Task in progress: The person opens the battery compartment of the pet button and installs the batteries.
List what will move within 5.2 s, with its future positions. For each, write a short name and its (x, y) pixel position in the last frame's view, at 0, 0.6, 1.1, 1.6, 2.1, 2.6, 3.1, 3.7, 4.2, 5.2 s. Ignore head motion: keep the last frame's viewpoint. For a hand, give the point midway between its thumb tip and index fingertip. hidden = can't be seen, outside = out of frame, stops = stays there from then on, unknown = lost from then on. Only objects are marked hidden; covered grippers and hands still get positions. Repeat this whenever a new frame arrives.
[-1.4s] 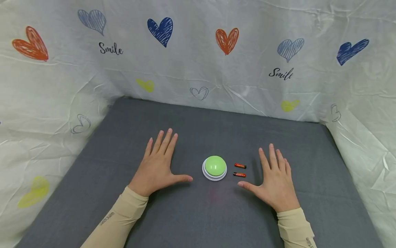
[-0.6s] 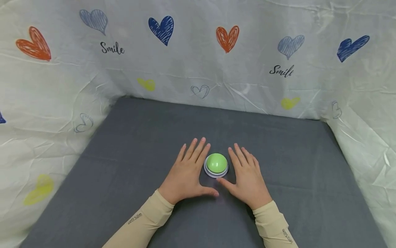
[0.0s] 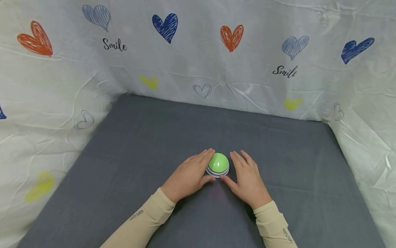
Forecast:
left hand: (202, 163) (200, 163) (201, 163) (199, 160) (201, 163) (202, 159) (204, 158) (203, 169) (202, 172) (201, 175)
right hand: (214, 163) (212, 165) (211, 165) (212, 165) (212, 166) (211, 164) (213, 161) (213, 171) (209, 176) (205, 174)

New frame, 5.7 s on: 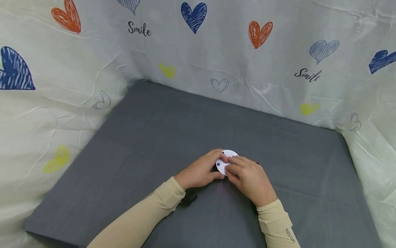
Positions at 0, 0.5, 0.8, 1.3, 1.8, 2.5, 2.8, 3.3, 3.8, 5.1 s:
white battery cover: (227, 167) (229, 167) (228, 165) (229, 166) (229, 165) (261, 171) (275, 181) hidden hidden (277, 183)
red and black battery: hidden hidden (254, 161) (254, 161) (254, 161) (254, 161) (254, 161) (254, 161) (254, 161) (231, 164)
left hand: (213, 168) (214, 167) (213, 166) (214, 166) (215, 161) stops
right hand: (214, 168) (216, 166) (216, 165) (217, 168) (219, 168) (248, 174) (260, 181) (244, 159) (242, 160) (219, 163)

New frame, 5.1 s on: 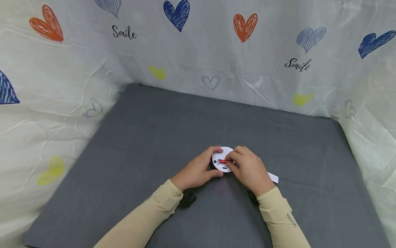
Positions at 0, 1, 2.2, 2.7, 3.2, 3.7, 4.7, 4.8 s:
red and black battery: hidden hidden hidden (247, 165) (245, 158) (232, 157) (227, 161) (226, 161)
right hand: (214, 161) (222, 155) (226, 154) (233, 163) (231, 158) (217, 157) (210, 152) (211, 151)

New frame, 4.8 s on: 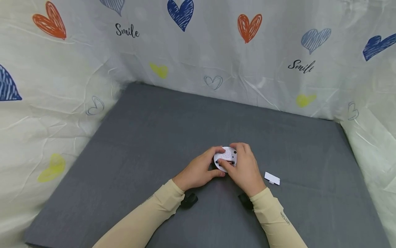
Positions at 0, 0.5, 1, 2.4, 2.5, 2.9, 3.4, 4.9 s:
white battery cover: (272, 178) (272, 178) (272, 178) (272, 178) (272, 178) (273, 178) (275, 177) (229, 163)
right hand: (213, 152) (213, 152) (214, 153) (217, 152) (219, 152) (244, 157) (257, 176) (220, 166)

